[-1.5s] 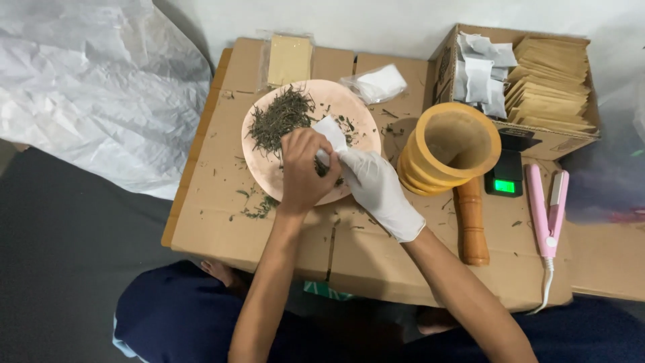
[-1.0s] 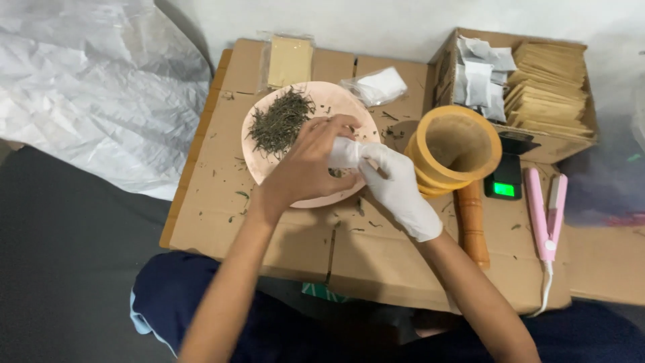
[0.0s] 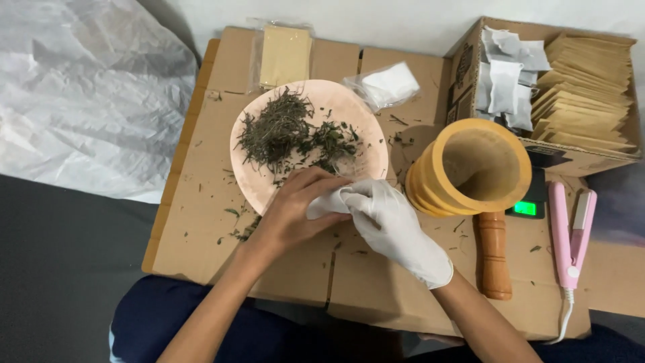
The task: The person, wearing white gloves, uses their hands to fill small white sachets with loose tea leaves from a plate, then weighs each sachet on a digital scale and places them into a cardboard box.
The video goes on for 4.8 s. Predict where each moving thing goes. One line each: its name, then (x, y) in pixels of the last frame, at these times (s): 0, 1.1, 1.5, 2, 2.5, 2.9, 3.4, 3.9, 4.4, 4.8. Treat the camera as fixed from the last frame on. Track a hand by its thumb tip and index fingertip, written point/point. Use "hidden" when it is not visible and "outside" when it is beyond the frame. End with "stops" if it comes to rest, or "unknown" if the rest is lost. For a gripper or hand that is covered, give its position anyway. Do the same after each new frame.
white tea sachet: (329, 204) (329, 196) (323, 199) (328, 187) (327, 176) (334, 178) (343, 204) (334, 202) (339, 193) (338, 191)
left hand: (347, 219)/(349, 180) (357, 219)/(340, 163) (343, 210)/(339, 184) (347, 199)/(340, 194) (342, 197)/(336, 198) (355, 209)/(349, 205) (368, 251)/(367, 192) (355, 223)/(349, 196) (358, 202)/(342, 194) (350, 201)/(335, 198)
right hand: (353, 205)/(351, 207) (352, 193)/(343, 186) (351, 203)/(340, 198) (345, 196)/(346, 192) (338, 200)/(336, 200) (343, 190)/(348, 195) (335, 208)/(345, 208) (352, 207)/(341, 207) (360, 202)/(347, 191) (366, 187)/(357, 178)

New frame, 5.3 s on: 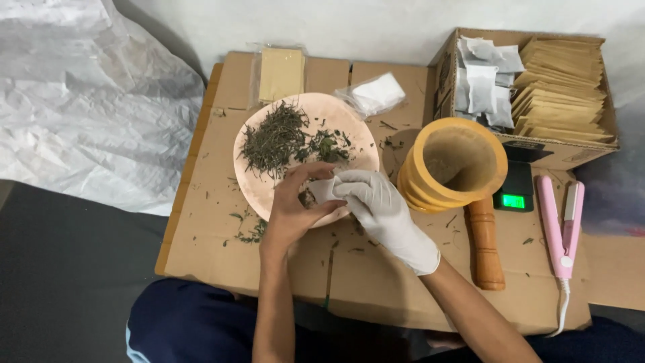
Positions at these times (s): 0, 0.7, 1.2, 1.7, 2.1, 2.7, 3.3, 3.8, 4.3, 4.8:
white tea sachet: (324, 191) (304, 182) (294, 176) (289, 177) (280, 177) (279, 177) (304, 183) (309, 182) stops
clear plastic spoon: hidden (348, 174) (349, 178) (349, 183) (340, 192) (350, 180) (353, 180) (350, 189) (344, 188) (349, 167)
left hand: (346, 203)/(334, 169) (317, 186)/(305, 172) (305, 175)/(290, 168) (302, 175)/(287, 170) (295, 173)/(278, 170) (296, 172)/(279, 167) (316, 183)/(303, 175) (318, 183)/(306, 173) stops
right hand: (346, 191)/(335, 191) (354, 182)/(357, 162) (355, 189)/(376, 186) (372, 191)/(380, 197) (367, 210)/(369, 212) (387, 194)/(384, 191) (391, 189)/(380, 177) (378, 201)/(372, 189) (364, 199)/(359, 191) (377, 184)/(374, 176)

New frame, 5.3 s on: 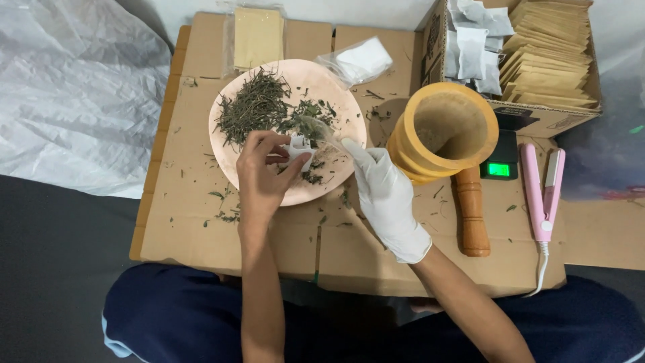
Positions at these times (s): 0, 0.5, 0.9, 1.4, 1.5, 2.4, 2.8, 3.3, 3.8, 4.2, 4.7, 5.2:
clear plastic spoon: (328, 136) (325, 134) (327, 136) (326, 142) (328, 140) (327, 150) (327, 150) (327, 150) (327, 150) hidden hidden hidden
left hand: (310, 154)/(291, 141) (309, 154)/(288, 144) (312, 154)/(290, 143) (310, 154)/(288, 141) (310, 154)/(288, 141) (310, 155)/(292, 144) (307, 156)/(294, 145) (302, 155)/(291, 144) (303, 156)/(294, 145) (304, 154)/(290, 143) (288, 142)/(288, 133) (304, 148)/(307, 144)
right hand: (361, 163)/(351, 144) (364, 161)/(356, 145) (368, 162)/(353, 147) (367, 160)/(358, 154) (372, 160)/(356, 147) (335, 148)/(328, 140) (310, 138)/(312, 135) (291, 116)/(290, 111) (250, 79)/(241, 73) (297, 145)/(297, 137) (326, 132)/(322, 124) (318, 145)/(314, 135)

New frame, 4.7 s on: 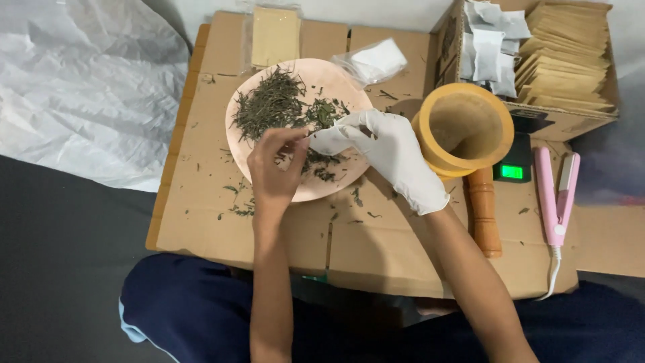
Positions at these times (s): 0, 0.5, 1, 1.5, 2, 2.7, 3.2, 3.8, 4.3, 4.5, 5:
white tea sachet: (326, 142) (328, 154) (321, 160) (323, 163) (327, 148) (320, 143) (327, 142) (323, 154) (317, 159) stops
left hand: (306, 139)/(306, 130) (322, 144)/(324, 140) (321, 143)/(322, 135) (322, 144)/(321, 135) (333, 148)/(324, 150) (323, 146)/(321, 147) (298, 141)/(304, 151) (342, 158)/(327, 137) (340, 163)/(323, 144) (337, 164)/(323, 129) (335, 166)/(325, 144)
right hand: (343, 130)/(339, 122) (335, 142)/(332, 132) (329, 153)/(334, 141) (326, 150)/(323, 133) (325, 159)/(326, 142) (334, 144)/(328, 140) (337, 142)/(330, 135) (345, 143)/(331, 132) (344, 149)/(333, 141) (347, 150)/(333, 147) (341, 152)/(327, 159)

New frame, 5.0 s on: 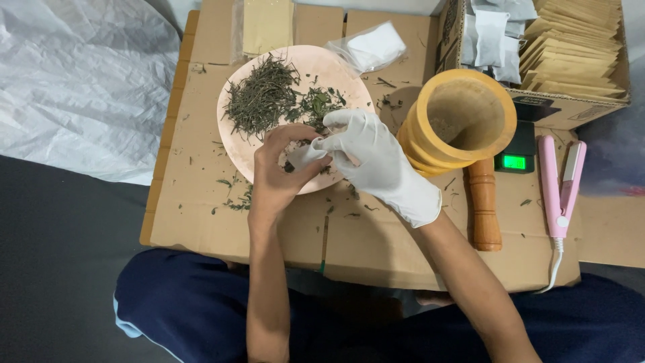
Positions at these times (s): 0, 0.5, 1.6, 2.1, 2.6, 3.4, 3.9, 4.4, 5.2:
white tea sachet: (307, 154) (307, 146) (279, 150) (284, 149) (284, 149) (286, 148) (291, 148) (299, 147) (298, 142)
clear plastic spoon: hidden hidden (347, 134) (344, 147) (331, 118) (347, 151) (340, 140) (326, 164) (335, 127)
left hand: (329, 159)/(318, 136) (318, 153)/(307, 136) (294, 153)/(276, 138) (298, 156)/(282, 140) (297, 157)/(282, 139) (301, 159)/(285, 136) (305, 159)/(290, 133) (308, 158)/(298, 135) (311, 154)/(293, 132)
right hand: (335, 144)/(321, 151) (324, 136)/(308, 131) (359, 146)/(370, 152) (357, 169)/(358, 156) (358, 133)/(363, 134) (371, 168)/(365, 160) (364, 164)/(358, 156) (329, 170)/(328, 162) (361, 146)/(355, 133)

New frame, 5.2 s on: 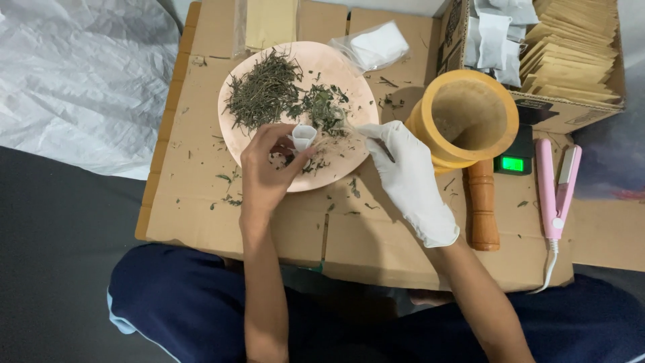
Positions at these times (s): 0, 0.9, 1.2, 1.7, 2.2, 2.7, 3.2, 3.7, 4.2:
white tea sachet: (303, 137) (303, 139) (303, 143) (304, 140) (297, 138) (283, 134) (280, 132) (279, 133) (273, 132)
clear plastic spoon: (342, 123) (325, 125) (325, 130) (324, 135) (334, 117) (332, 119) (329, 132) (320, 136) (346, 135)
left hand: (316, 150)/(299, 127) (320, 150)/(297, 132) (320, 149)/(298, 132) (320, 148)/(304, 132) (313, 145)/(294, 118) (293, 136)/(277, 119) (289, 134)/(272, 117) (289, 134)/(273, 118) (281, 134)/(268, 117)
right hand: (367, 143)/(362, 129) (357, 153)/(345, 134) (358, 152)/(348, 135) (348, 143)/(345, 145) (373, 146)/(359, 130) (362, 136)/(356, 122) (351, 137)/(358, 147) (349, 141)/(353, 148) (368, 163)/(367, 144)

